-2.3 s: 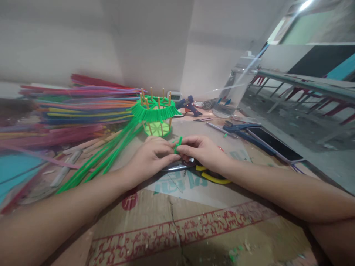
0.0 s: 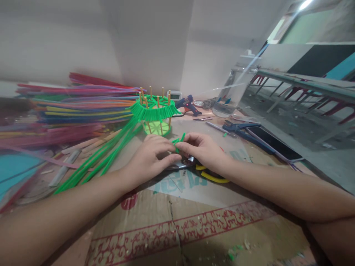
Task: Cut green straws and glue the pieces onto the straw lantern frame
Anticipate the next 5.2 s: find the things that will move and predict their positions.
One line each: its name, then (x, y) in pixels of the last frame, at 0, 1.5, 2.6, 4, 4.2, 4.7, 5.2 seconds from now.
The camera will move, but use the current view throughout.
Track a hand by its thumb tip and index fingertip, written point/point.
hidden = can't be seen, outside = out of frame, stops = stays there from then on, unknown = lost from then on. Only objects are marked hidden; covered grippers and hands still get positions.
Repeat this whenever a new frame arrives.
scissors with red and yellow handles: (195, 166) (195, 166) (195, 166) (209, 145) (209, 153) stops
short green straw length: (179, 142) (179, 143) (178, 142) (164, 112) (174, 127) (176, 130) (177, 128)
left hand: (180, 157)/(179, 156) (182, 160)/(175, 160) (179, 153)/(178, 155) (164, 126)/(163, 135) (169, 138)/(170, 145) (166, 143)/(173, 148) (168, 140)/(177, 145)
right hand: (175, 145)/(182, 149) (174, 147)/(181, 151) (175, 147)/(179, 149) (203, 162)/(197, 143) (202, 174)/(194, 153) (203, 174)/(196, 156) (207, 174)/(199, 156)

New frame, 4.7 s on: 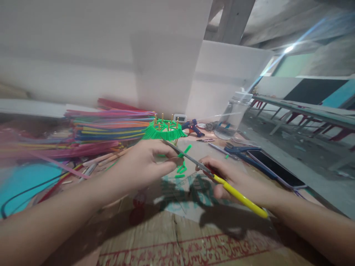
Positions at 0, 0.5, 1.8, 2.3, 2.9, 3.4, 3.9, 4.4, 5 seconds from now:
scissors with red and yellow handles: (211, 174) (213, 173) (196, 177) (197, 184) stops
green straw lantern frame: (164, 132) (164, 132) (164, 132) (164, 132) (164, 132) (170, 137) (171, 138) stops
right hand: (206, 193)/(200, 175) (210, 191)/(202, 176) (206, 184)/(189, 172) (209, 190)/(191, 180) (199, 164)/(195, 161) (180, 142)/(178, 146) (192, 138)/(195, 144) (192, 134)/(193, 129) (193, 133)/(194, 133)

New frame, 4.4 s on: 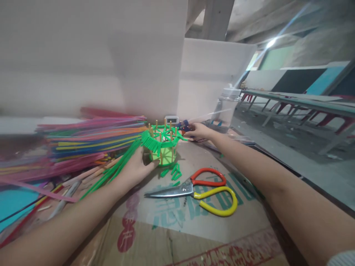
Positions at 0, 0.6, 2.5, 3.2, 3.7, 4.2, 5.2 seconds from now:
blue hot glue gun: (185, 126) (189, 126) (207, 138) (200, 145) stops
right hand: (185, 135)/(186, 130) (186, 134)/(187, 134) (196, 147)/(202, 147) (188, 155)/(184, 144) stops

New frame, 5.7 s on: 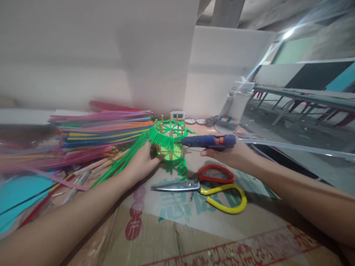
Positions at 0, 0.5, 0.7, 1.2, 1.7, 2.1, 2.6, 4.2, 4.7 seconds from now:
blue hot glue gun: (209, 142) (210, 141) (209, 143) (227, 111) (191, 121) stops
right hand: (197, 151)/(196, 145) (197, 149)/(196, 142) (197, 152)/(197, 146) (214, 123)/(212, 137) (186, 127)/(191, 128) (203, 128)/(206, 131) (184, 163)/(180, 166) (175, 146)/(177, 155) (176, 144)/(176, 157)

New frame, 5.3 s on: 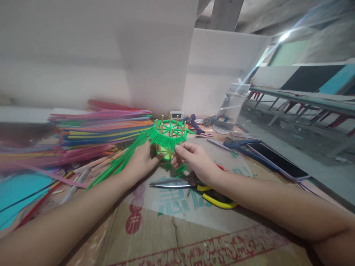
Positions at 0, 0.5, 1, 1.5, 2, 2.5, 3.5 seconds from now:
blue hot glue gun: (191, 121) (191, 121) (191, 121) (191, 121) (191, 121) (193, 117) (206, 137)
right hand: (174, 146)/(176, 157) (173, 146)/(175, 155) (182, 140)/(182, 153) (203, 126)/(208, 130) (199, 128)/(199, 122) (189, 125)/(191, 127) (200, 146)/(205, 152)

